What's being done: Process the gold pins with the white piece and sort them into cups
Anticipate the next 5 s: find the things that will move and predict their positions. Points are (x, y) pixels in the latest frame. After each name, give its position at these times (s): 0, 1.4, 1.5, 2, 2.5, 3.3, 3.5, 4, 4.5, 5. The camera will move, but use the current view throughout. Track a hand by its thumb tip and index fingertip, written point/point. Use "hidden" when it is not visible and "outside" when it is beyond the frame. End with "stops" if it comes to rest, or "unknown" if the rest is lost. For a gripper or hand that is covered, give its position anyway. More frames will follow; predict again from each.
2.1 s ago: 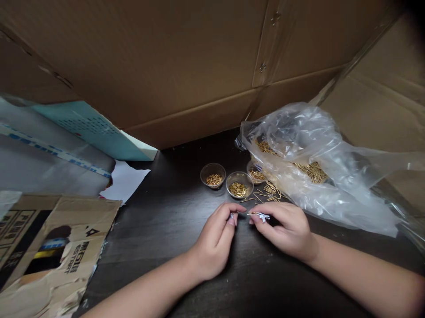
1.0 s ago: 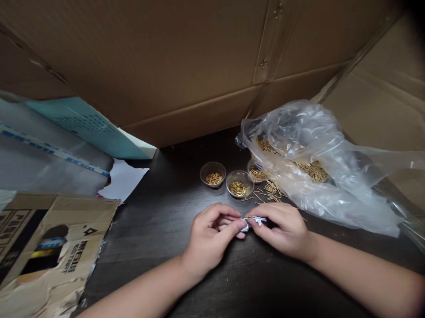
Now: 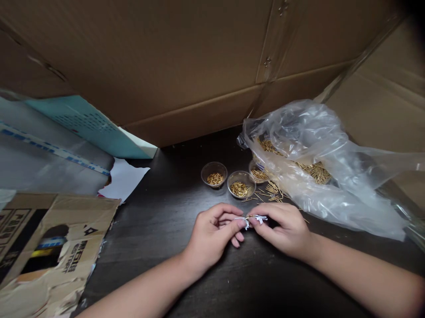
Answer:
small white paper piece: (244, 223) (241, 221) (242, 221) (240, 222) (239, 224) (240, 224) (240, 224) (239, 225) (239, 231) (240, 231)
small white paper piece: (260, 218) (260, 223) (260, 223) (254, 219) (253, 217) (252, 219) (251, 219) (249, 221) (252, 224) (252, 223)
gold pin: (249, 217) (249, 221) (249, 221) (247, 217) (246, 218) (246, 219) (246, 219) (244, 220) (246, 226) (246, 226)
left hand: (249, 221)/(243, 217) (247, 222)/(249, 223) (247, 222)/(250, 224) (243, 220)/(245, 228) (242, 221)/(242, 230) (242, 221)/(244, 231) (242, 221)/(243, 230) (241, 222)/(241, 232) (245, 228)/(242, 237) (247, 227)/(243, 235)
right hand: (251, 219)/(249, 221) (252, 223)/(249, 224) (252, 223)/(249, 224) (251, 220)/(245, 220) (251, 221)/(248, 227) (250, 221)/(248, 228) (250, 221)/(248, 229) stops

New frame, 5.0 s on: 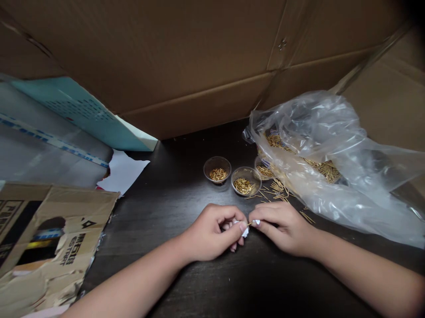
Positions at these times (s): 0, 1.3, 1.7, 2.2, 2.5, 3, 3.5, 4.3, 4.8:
small white paper piece: (256, 222) (255, 223) (253, 225) (250, 230) (251, 228) (250, 219) (249, 220) (250, 230) (251, 221)
left hand: (251, 226)/(246, 234) (246, 227)/(245, 236) (245, 227)/(246, 235) (244, 226)/(242, 239) (241, 231)/(245, 235) (241, 225)/(245, 226) (240, 224)/(243, 227) (242, 233)/(246, 237) (241, 227)/(244, 229)
right hand: (254, 222)/(251, 231) (254, 222)/(252, 231) (258, 223)/(249, 230) (259, 228)/(247, 230) (257, 226)/(251, 236) (253, 222)/(248, 231) (253, 222)/(246, 226) (254, 233)/(251, 240) (253, 224)/(247, 227)

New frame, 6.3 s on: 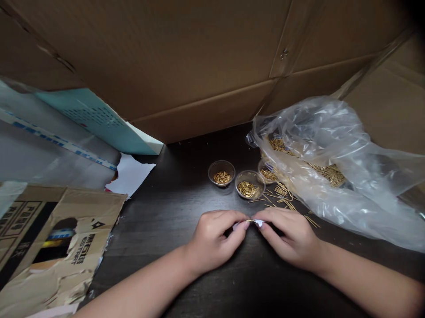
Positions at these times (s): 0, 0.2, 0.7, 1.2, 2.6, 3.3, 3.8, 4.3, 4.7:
small white paper piece: (236, 226) (237, 226) hidden hidden (241, 224) (246, 215) (252, 217) stops
small white paper piece: (259, 223) (258, 223) (264, 221) (262, 220) (276, 221) (277, 217) (275, 219) stops
gold pin: (252, 221) (252, 221) (258, 219) (256, 219) (266, 220) (266, 217) (263, 218) stops
left hand: (247, 225)/(251, 225) (248, 225)/(253, 225) (228, 205)/(235, 211) (218, 171)/(219, 178) (263, 217)/(260, 227) (251, 218)/(258, 205) (260, 220)/(260, 220) stops
right hand: (261, 224)/(253, 226) (260, 225)/(253, 228) (264, 222)/(259, 225) (265, 223)/(257, 225) (270, 223)/(268, 222) (270, 220)/(269, 220) (268, 219)/(267, 221) stops

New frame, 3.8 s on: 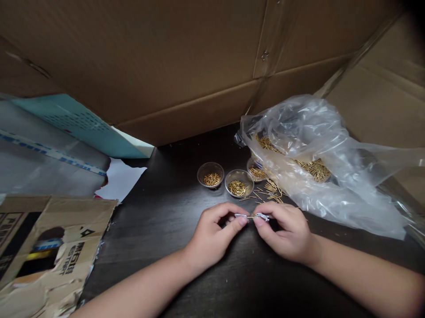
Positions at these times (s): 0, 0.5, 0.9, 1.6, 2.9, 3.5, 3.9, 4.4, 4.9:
right hand: (256, 217)/(254, 219) (255, 219)/(253, 221) (255, 219)/(254, 221) (252, 221)/(248, 222) (259, 213)/(251, 212) (253, 216)/(256, 226) (250, 215)/(254, 226) (251, 216)/(257, 229) (251, 215)/(258, 229)

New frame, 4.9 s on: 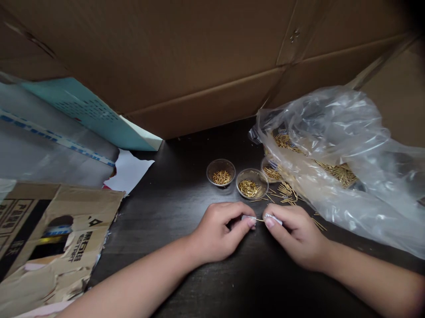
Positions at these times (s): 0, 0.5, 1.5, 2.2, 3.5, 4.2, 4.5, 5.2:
small white paper piece: (274, 219) (269, 219) (262, 221) (262, 224) (272, 225) (274, 222) (275, 220) (268, 221)
left hand: (255, 221)/(256, 225) (253, 221)/(255, 225) (243, 225)/(251, 226) (251, 225)/(255, 228) (253, 223)/(256, 224) (258, 227)/(262, 225) (259, 222)/(262, 224) (254, 223)/(256, 223)
right hand: (265, 219)/(272, 234) (264, 221)/(268, 234) (260, 223)/(265, 235) (262, 225)/(261, 235) (269, 225)/(264, 230) (266, 221)/(263, 225) (267, 220)/(264, 224) (266, 222)/(261, 228)

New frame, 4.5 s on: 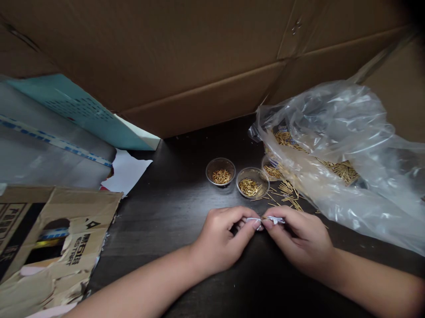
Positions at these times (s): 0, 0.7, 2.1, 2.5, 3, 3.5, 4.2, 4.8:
small white paper piece: (252, 220) (252, 220) hidden hidden (242, 219) (237, 222) (240, 223) (240, 220)
small white paper piece: (276, 220) (269, 221) (263, 223) (261, 221) (269, 219) (275, 224) hidden hidden
gold pin: (264, 219) (260, 220) (257, 220) stops
left hand: (260, 223)/(263, 224) (254, 224)/(257, 224) (251, 224)/(256, 226) (253, 224)/(257, 225) (251, 221)/(256, 216) (251, 223)/(252, 221) (253, 224)/(255, 220) (253, 220)/(255, 217)
right hand: (268, 220)/(265, 224) (267, 222)/(262, 228) (264, 224)/(258, 230) (262, 223)/(257, 232) (266, 221)/(258, 223) (270, 225)/(256, 212) (264, 224)/(260, 226) (262, 222)/(259, 224)

